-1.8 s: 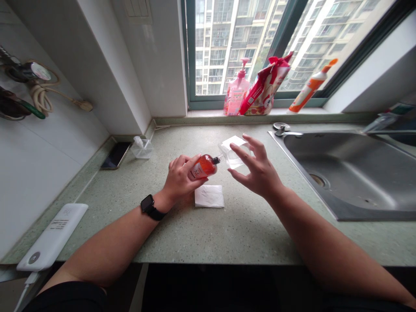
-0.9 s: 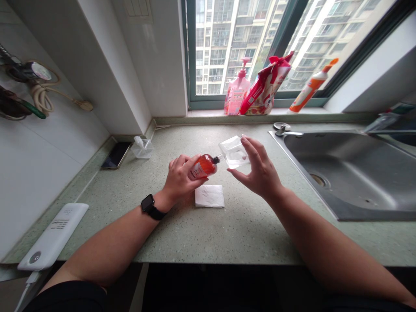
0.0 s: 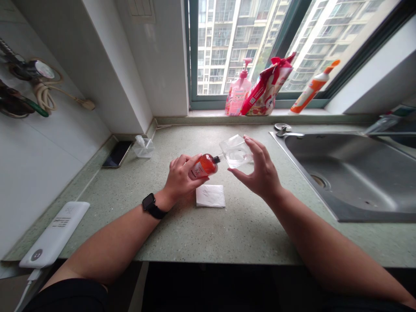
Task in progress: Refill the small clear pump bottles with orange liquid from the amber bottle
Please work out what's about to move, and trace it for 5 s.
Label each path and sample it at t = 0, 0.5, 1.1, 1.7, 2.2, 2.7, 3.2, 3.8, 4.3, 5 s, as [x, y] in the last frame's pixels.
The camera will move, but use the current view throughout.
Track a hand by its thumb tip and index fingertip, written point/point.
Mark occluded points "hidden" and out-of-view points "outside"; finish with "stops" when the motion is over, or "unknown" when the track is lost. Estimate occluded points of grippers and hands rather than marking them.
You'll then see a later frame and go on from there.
clear square bottle: [237, 152] [237, 152] [236, 152] [235, 150] [232, 148] [230, 145] [227, 143] [222, 140] [217, 137] [215, 137]
right hand: [230, 168]/[246, 139] [230, 168]/[246, 138] [229, 168]/[245, 136] [228, 166]/[245, 133] [227, 164]/[242, 130] [226, 163]/[237, 128] [224, 160]/[232, 124] [222, 157]/[224, 121] [218, 154]/[217, 117] [218, 155]/[216, 117]

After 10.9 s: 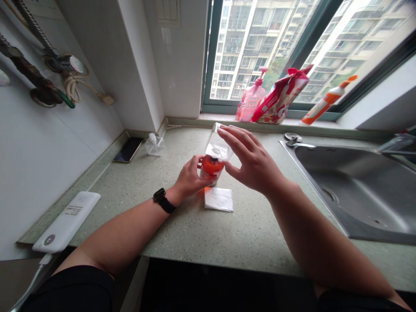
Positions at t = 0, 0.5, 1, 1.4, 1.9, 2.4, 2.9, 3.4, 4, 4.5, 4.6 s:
amber bottle: [211, 169] [211, 169] [212, 169] [212, 169] [212, 169] [211, 169] [211, 169] [202, 161] [199, 153] stops
clear square bottle: [219, 143] [219, 143] [219, 143] [218, 144] [218, 143] [225, 143] [229, 145] [234, 160] [225, 169] [220, 174] [221, 173]
left hand: [217, 179]/[207, 161] [218, 179]/[208, 161] [217, 179]/[208, 161] [218, 179]/[208, 162] [218, 179]/[208, 161] [218, 179]/[208, 161] [217, 178]/[208, 160] [207, 169]/[197, 152] [213, 179]/[207, 155] [217, 186]/[212, 163] [217, 184]/[212, 163]
right hand: [226, 159]/[216, 131] [226, 159]/[215, 131] [226, 159]/[216, 130] [227, 159]/[214, 131] [226, 159]/[214, 130] [229, 160]/[230, 126] [230, 161]/[233, 133] [239, 165]/[242, 154] [235, 175]/[231, 162] [230, 182]/[225, 166] [234, 178]/[227, 163]

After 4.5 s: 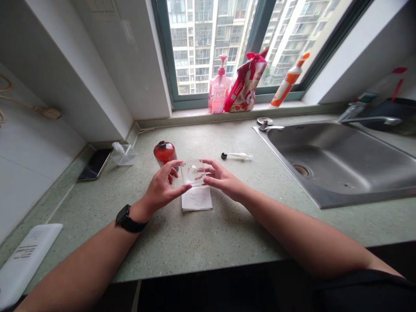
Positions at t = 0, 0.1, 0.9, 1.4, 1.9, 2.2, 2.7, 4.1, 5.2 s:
clear square bottle: [192, 174] [192, 173] [188, 168] [184, 175] [182, 178] [184, 182] [187, 184] [186, 183] [183, 181]
white pump head with tube: [241, 156] [241, 156] [243, 151] [223, 164] [215, 171] [211, 177] [206, 179] [202, 178] [200, 178]
left hand: [191, 186]/[183, 164] [190, 185]/[182, 164] [187, 181]/[177, 161] [190, 184]/[182, 161] [193, 190]/[188, 165] [195, 192]/[192, 167] [197, 194]/[194, 171] [194, 192]/[193, 170] [193, 193]/[190, 169]
right hand: [201, 180]/[198, 164] [204, 176]/[199, 161] [240, 154]/[239, 151] [222, 168]/[221, 164] [213, 177]/[211, 171] [207, 184]/[206, 180] [203, 185]/[205, 179] [208, 183]/[204, 176] [222, 174]/[203, 171]

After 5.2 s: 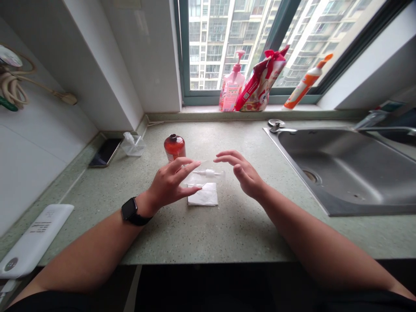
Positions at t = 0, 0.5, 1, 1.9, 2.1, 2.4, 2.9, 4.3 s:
amber bottle: [175, 149] [175, 149] [175, 149] [175, 149] [175, 149] [175, 149] [175, 153] [196, 170]
clear square bottle: [192, 175] [192, 173] [195, 181] [121, 156] [126, 161] stops
white pump head with tube: [210, 173] [208, 171] [212, 176] [118, 143] [120, 150] stops
black bottle cap: [232, 153] [232, 153] [232, 153] [232, 153] [232, 153] [232, 153] [232, 157] [219, 162]
left hand: [201, 188]/[201, 164] [201, 187]/[197, 161] [207, 195]/[199, 168] [133, 157]/[111, 151] [136, 163]/[116, 161] [133, 162]/[108, 160] [183, 162]/[171, 144] [200, 185]/[196, 160]
right hand: [233, 170]/[213, 167] [221, 178]/[210, 162] [214, 179]/[210, 172] [232, 157]/[233, 142] [234, 156]/[235, 144] [233, 159]/[233, 148] [232, 158]/[226, 155] [223, 165]/[221, 155]

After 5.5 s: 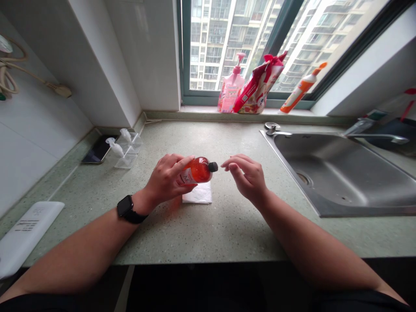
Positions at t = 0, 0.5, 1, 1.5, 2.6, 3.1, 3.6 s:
amber bottle: [194, 172] [195, 173] [200, 178] [155, 141] [149, 142] stops
black bottle cap: [213, 166] [214, 169] [220, 175] [154, 123] [144, 129] stops
left hand: [194, 183]/[196, 158] [195, 184]/[197, 159] [198, 189]/[202, 165] [165, 150]/[148, 133] [161, 148]/[143, 126] [186, 162]/[178, 175] [184, 163]/[173, 175]
right hand: [227, 167]/[219, 169] [219, 176]/[212, 163] [215, 174]/[222, 181] [217, 173]/[212, 174] [213, 172]/[209, 172] [222, 158]/[220, 169] [218, 163]/[225, 174]

